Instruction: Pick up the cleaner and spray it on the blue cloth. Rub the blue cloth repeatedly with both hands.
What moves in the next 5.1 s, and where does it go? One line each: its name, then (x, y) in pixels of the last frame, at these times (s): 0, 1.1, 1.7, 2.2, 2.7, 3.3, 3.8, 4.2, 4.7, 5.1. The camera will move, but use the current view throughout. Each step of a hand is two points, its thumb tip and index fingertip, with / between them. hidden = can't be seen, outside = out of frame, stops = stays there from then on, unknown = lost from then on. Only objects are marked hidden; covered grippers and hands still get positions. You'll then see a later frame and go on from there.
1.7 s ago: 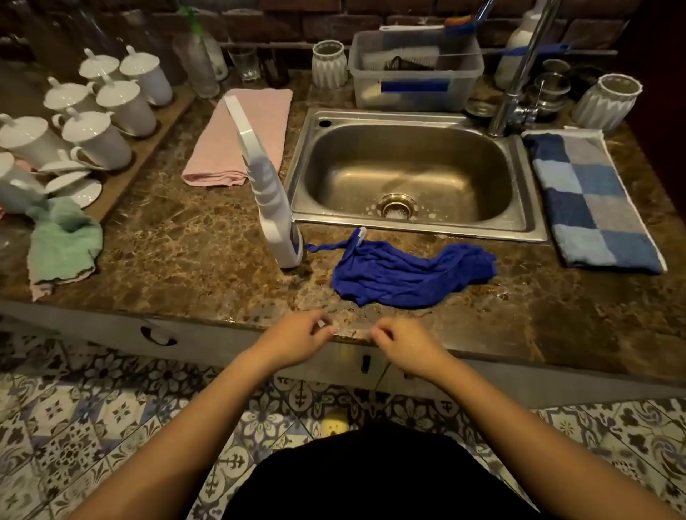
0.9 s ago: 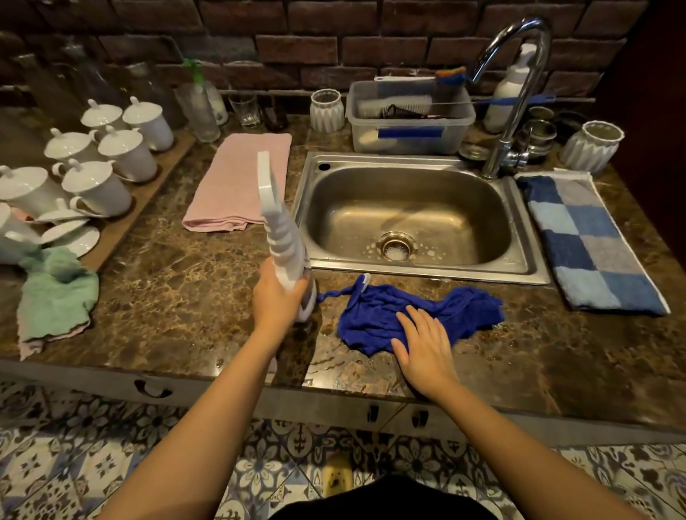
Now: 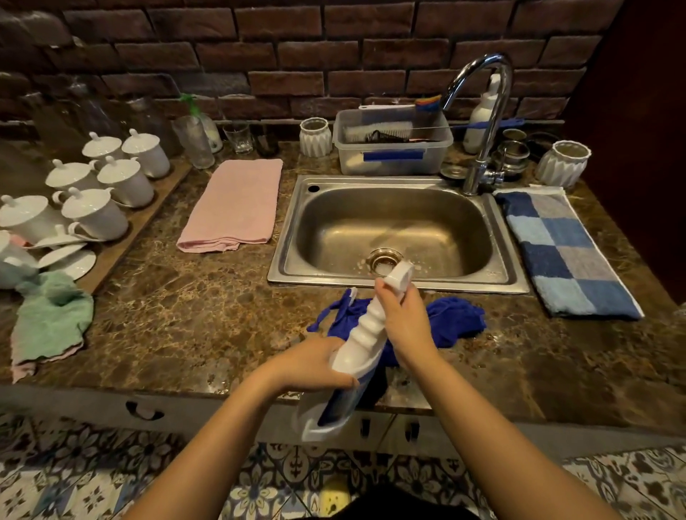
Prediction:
white spray bottle: (355, 354) (368, 411) (329, 426) (320, 399) (281, 289) (274, 272) stops
blue cloth: (429, 322) (429, 322) (429, 322) (429, 322) (395, 329) (392, 328) (396, 324) (406, 329) (398, 321) (402, 310)
left hand: (361, 382)/(351, 363) (405, 413)/(415, 393) (360, 424)/(367, 396) (345, 406)/(352, 383) (300, 283)/(288, 262) (296, 273)/(274, 251) (361, 308)/(368, 280) (371, 311)/(367, 312) (397, 279)/(417, 288) (416, 267)/(426, 279)
right hand: (374, 281)/(381, 279) (401, 343)/(404, 353) (353, 350)/(364, 360) (354, 347)/(359, 336) (429, 310)/(420, 298) (427, 316)/(430, 310) (427, 318)/(428, 313) (431, 320)/(442, 331) (418, 268)/(410, 301) (430, 246)/(420, 286)

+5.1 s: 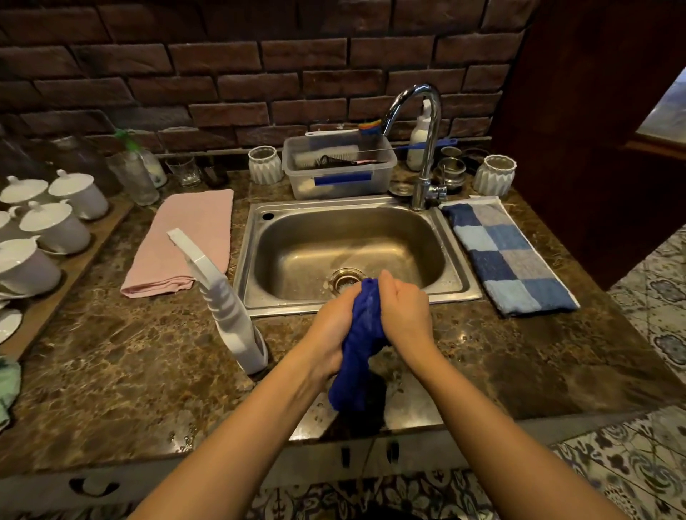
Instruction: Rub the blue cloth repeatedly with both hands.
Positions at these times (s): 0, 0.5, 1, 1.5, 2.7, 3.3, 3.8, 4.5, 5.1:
blue cloth: (361, 341) (376, 355) (390, 361) (362, 331) (387, 336) (375, 330) (369, 297) (380, 291) (404, 294)
left hand: (374, 290)/(384, 300) (388, 295)/(394, 304) (389, 290)/(409, 298) (345, 295)/(351, 305) (364, 261)/(391, 273) (365, 257)/(387, 270) (345, 240)/(385, 252) (356, 278)/(314, 255) (372, 250)/(366, 260)
right hand: (385, 267)/(379, 308) (390, 250)/(394, 286) (395, 238)/(403, 274) (408, 277)/(414, 291) (388, 251)/(386, 294) (372, 248)/(372, 287) (372, 279)/(366, 252) (405, 237)/(382, 240) (442, 252)/(457, 280)

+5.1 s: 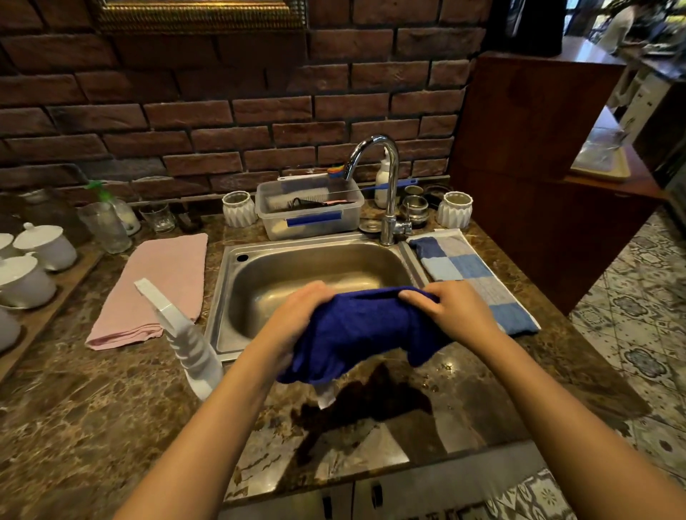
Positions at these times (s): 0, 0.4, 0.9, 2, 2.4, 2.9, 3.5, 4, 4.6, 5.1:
blue cloth: (362, 330) (374, 354) (369, 360) (378, 348) (372, 326) (352, 332) (366, 344) (372, 342) (364, 314) (332, 328)
left hand: (335, 289)/(329, 298) (379, 280)/(391, 290) (361, 267)/(379, 276) (370, 275)/(395, 289) (338, 284)/(353, 291) (331, 266)/(344, 282) (360, 267)/(380, 276) (364, 268)/(385, 276) (344, 283)/(338, 286) (338, 281)/(350, 274)
right hand: (398, 287)/(418, 312) (371, 251)/(371, 294) (364, 255)/(366, 296) (371, 239)/(377, 277) (384, 276)/(389, 296) (375, 279)/(394, 305) (366, 236)/(356, 277) (370, 247)/(366, 275) (374, 270)/(376, 271) (370, 291)/(356, 290)

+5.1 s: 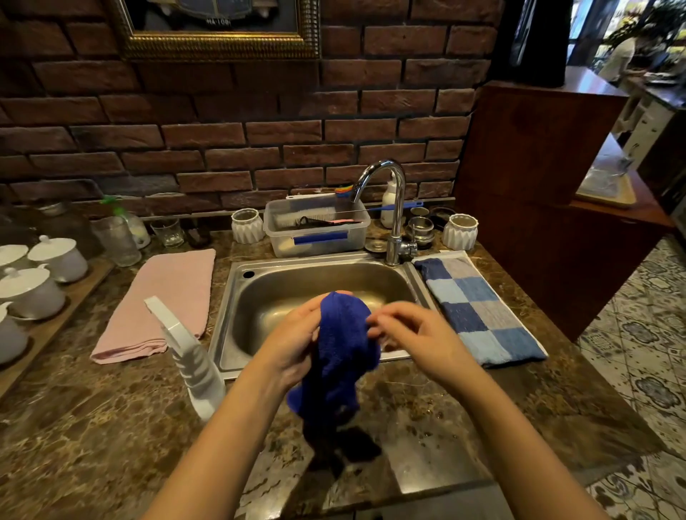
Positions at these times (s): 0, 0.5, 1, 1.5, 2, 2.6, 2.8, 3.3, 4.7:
blue cloth: (338, 352) (348, 373) (341, 368) (372, 407) (374, 388) (376, 374) (362, 354) (380, 339) (345, 374)
left hand: (344, 305)/(356, 298) (328, 305)/(350, 326) (331, 298)/(346, 313) (354, 303)/(376, 314) (360, 292)/(380, 304) (379, 282)/(399, 298) (365, 279)/(393, 289) (351, 358)/(354, 356) (332, 292)/(354, 307)
right hand: (376, 316)/(362, 314) (376, 300)/(375, 301) (387, 359)/(372, 344) (355, 283)/(355, 319) (373, 261)/(369, 299) (369, 273)/(366, 297) (376, 259)/(350, 284) (383, 262)/(380, 284) (343, 293)/(342, 328)

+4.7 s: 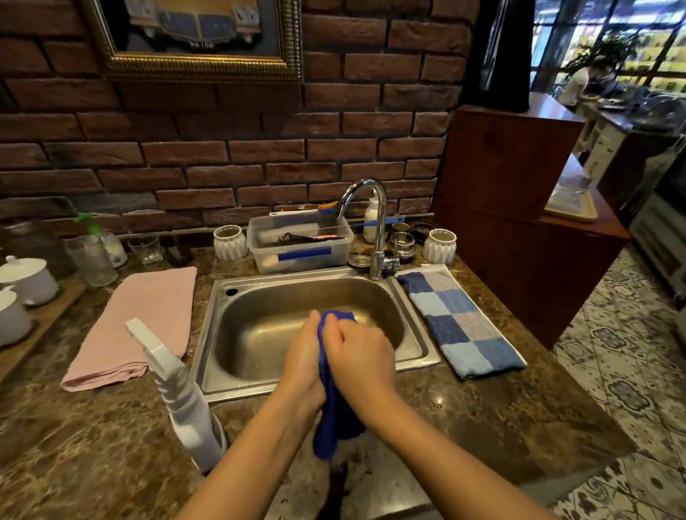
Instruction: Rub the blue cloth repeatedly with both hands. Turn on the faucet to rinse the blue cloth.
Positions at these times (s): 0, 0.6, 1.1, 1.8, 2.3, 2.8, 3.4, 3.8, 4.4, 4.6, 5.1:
blue cloth: (334, 391) (323, 366) (341, 382) (346, 365) (353, 335) (364, 333) (352, 302) (335, 295) (347, 296) (345, 298) (341, 288)
left hand: (319, 309)/(341, 324) (320, 319)/(337, 334) (321, 321)/(347, 328) (332, 348)/(334, 339) (342, 303)/(348, 322) (345, 273)/(369, 291) (343, 258)/(356, 265) (325, 258)/(337, 271) (341, 272)/(347, 284) (337, 291)/(335, 291) (334, 276)/(337, 278)
right hand: (330, 310)/(330, 345) (319, 339)/(327, 369) (370, 307)/(376, 339) (368, 329)/(361, 335) (368, 305)/(384, 315) (357, 271)/(356, 302) (344, 243)/(340, 268) (331, 262)/(332, 286) (358, 271)/(357, 286) (375, 270)/(370, 278) (389, 246)/(394, 261)

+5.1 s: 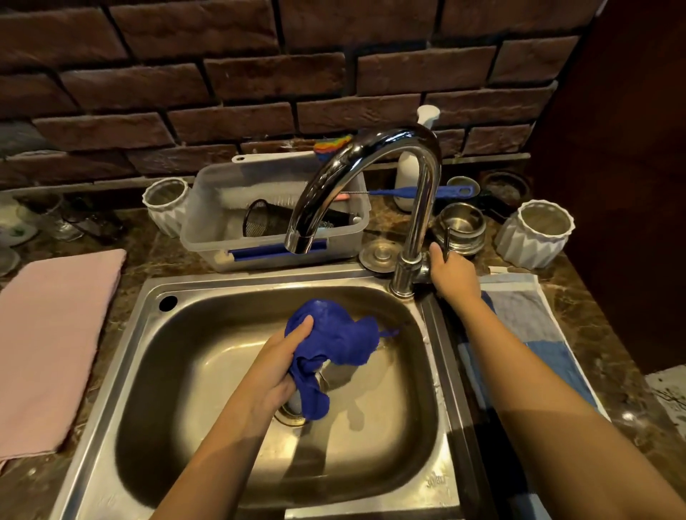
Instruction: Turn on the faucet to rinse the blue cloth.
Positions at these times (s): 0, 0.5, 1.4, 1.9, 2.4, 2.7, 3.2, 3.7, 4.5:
blue cloth: (327, 343) (328, 334) (318, 345) (314, 350) (319, 355) (306, 351) (305, 354) (304, 369) (299, 364)
left hand: (315, 320)/(324, 315) (310, 306)/(324, 306) (300, 319)/(316, 316) (295, 324)/(312, 324) (304, 330)/(317, 320) (292, 331)/(302, 319) (278, 336)/(316, 341) (301, 340)/(313, 341) (293, 323)/(315, 326)
right hand: (434, 241)/(440, 259) (444, 244)/(441, 261) (448, 245)/(446, 263) (449, 246)/(447, 264) (376, 292)/(366, 298) (315, 330)/(311, 325) (315, 326)/(309, 311) (297, 308)/(299, 328) (291, 311)/(293, 323)

